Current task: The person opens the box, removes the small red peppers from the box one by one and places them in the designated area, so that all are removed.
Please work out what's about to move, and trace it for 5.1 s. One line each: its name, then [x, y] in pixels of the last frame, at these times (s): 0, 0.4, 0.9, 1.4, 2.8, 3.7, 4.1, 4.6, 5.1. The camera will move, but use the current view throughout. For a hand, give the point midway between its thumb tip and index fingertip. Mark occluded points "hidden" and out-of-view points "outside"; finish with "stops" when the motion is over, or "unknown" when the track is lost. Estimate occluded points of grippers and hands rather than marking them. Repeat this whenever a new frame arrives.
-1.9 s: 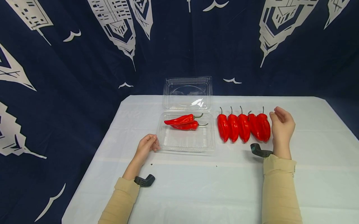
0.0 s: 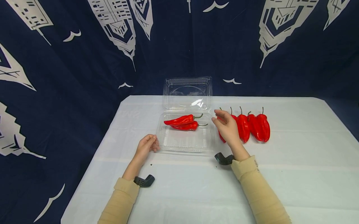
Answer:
small red pepper: [181, 120] [181, 120] [181, 120] [181, 120] [180, 138] [180, 136] [180, 135] [182, 131] [187, 122]
right hand: [218, 114] [209, 118] [204, 121] [202, 121] [190, 134] [189, 140] [190, 137] [193, 130] [201, 120]

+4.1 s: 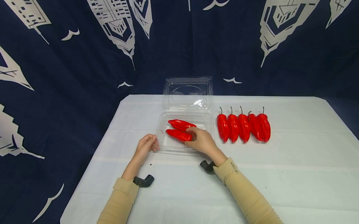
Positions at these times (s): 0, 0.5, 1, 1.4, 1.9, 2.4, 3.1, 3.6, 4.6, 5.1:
small red pepper: [180, 135] [182, 131] [187, 121] [195, 114] [206, 107] [220, 102] [240, 98] [251, 100] [272, 108] [281, 113]
right hand: [190, 137] [192, 130] [201, 120] [210, 113] [223, 107] [236, 104] [258, 101] [271, 102] [292, 102] [298, 102]

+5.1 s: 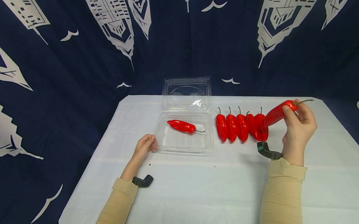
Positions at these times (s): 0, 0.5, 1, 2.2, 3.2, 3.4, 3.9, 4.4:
small red pepper: [279, 113] [283, 119] [284, 121] [280, 123] [276, 124] [274, 124] [273, 125] [271, 125]
right hand: [295, 102] [299, 103] [300, 105] [290, 114] [282, 120] stops

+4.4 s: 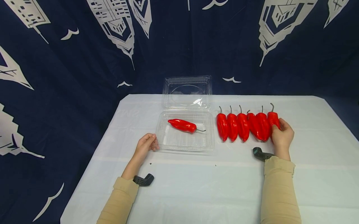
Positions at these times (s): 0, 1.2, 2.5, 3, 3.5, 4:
right hand: [283, 122] [291, 118] [285, 102] [277, 98] [260, 97] [233, 104]

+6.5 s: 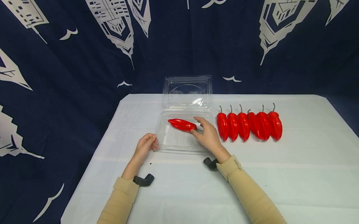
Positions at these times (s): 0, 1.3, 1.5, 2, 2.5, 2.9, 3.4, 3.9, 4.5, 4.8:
small red pepper: [183, 125] [182, 126] [180, 126] [179, 128] [178, 128] [178, 130] [178, 131] [177, 130] [179, 129] [180, 128]
right hand: [197, 124] [194, 129] [193, 130] [191, 134] [191, 135] [193, 134] [192, 134] [187, 136] [189, 131] [191, 128]

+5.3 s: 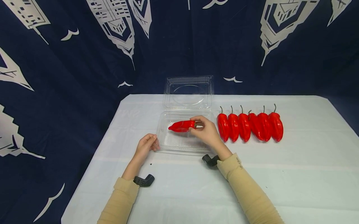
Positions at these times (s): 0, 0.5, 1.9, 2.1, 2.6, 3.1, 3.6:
small red pepper: [183, 126] [189, 122] [217, 110] [222, 108] [237, 106] [250, 106] [263, 105]
right hand: [195, 124] [201, 119] [230, 105] [237, 103] [251, 99] [267, 98] [279, 99]

